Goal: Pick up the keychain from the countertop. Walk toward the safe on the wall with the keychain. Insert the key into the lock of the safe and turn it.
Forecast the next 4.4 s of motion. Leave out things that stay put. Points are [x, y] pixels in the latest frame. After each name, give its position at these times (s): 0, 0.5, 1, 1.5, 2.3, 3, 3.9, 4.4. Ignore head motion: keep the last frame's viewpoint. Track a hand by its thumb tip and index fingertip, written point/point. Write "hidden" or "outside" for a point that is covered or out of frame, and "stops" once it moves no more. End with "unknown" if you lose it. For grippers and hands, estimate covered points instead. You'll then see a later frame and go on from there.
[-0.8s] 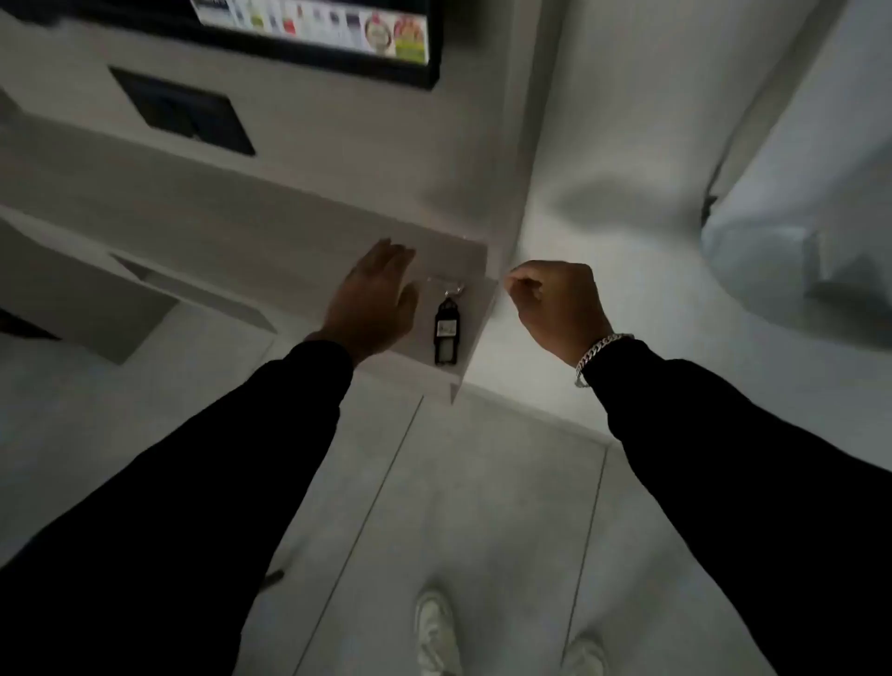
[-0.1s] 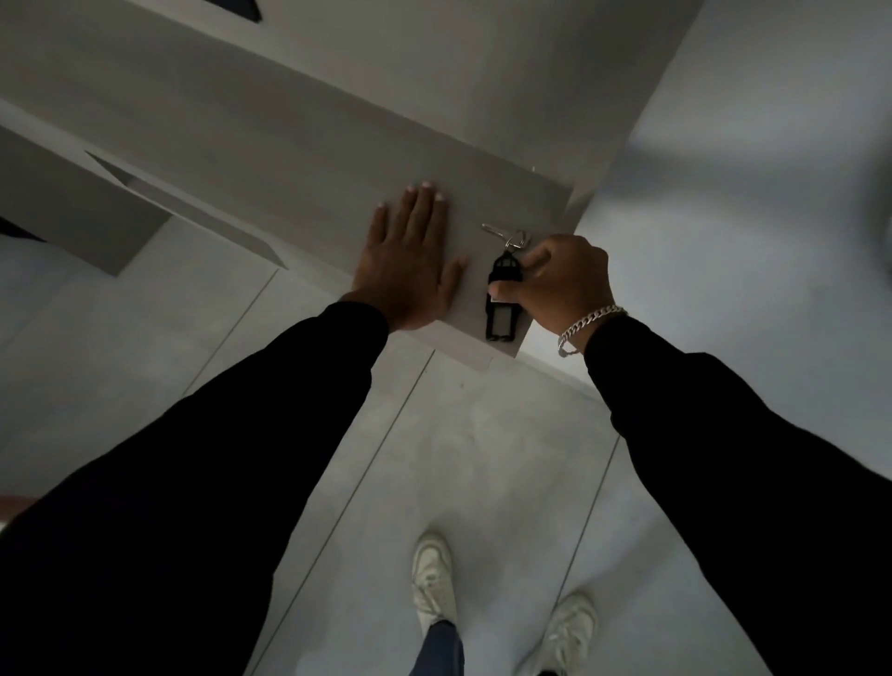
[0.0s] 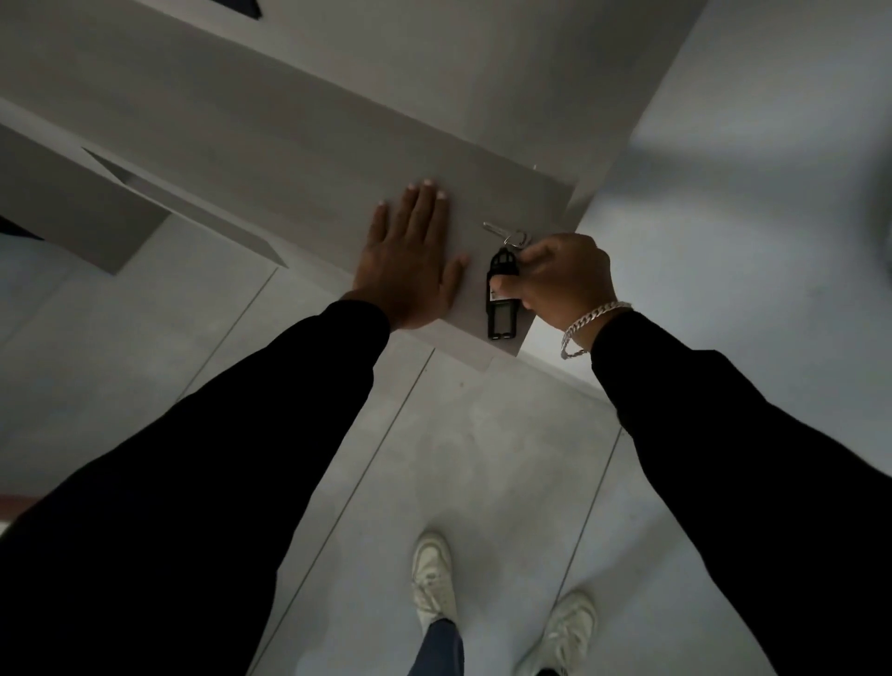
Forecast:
black key fob with white label and key: [503, 291] [544, 309] outside hidden hidden hidden hidden hidden
left hand: [463, 253]/[435, 198] [469, 257]/[444, 196] [779, 371]/[791, 263] unknown
right hand: [491, 278]/[514, 274] [560, 295]/[559, 297] outside unknown

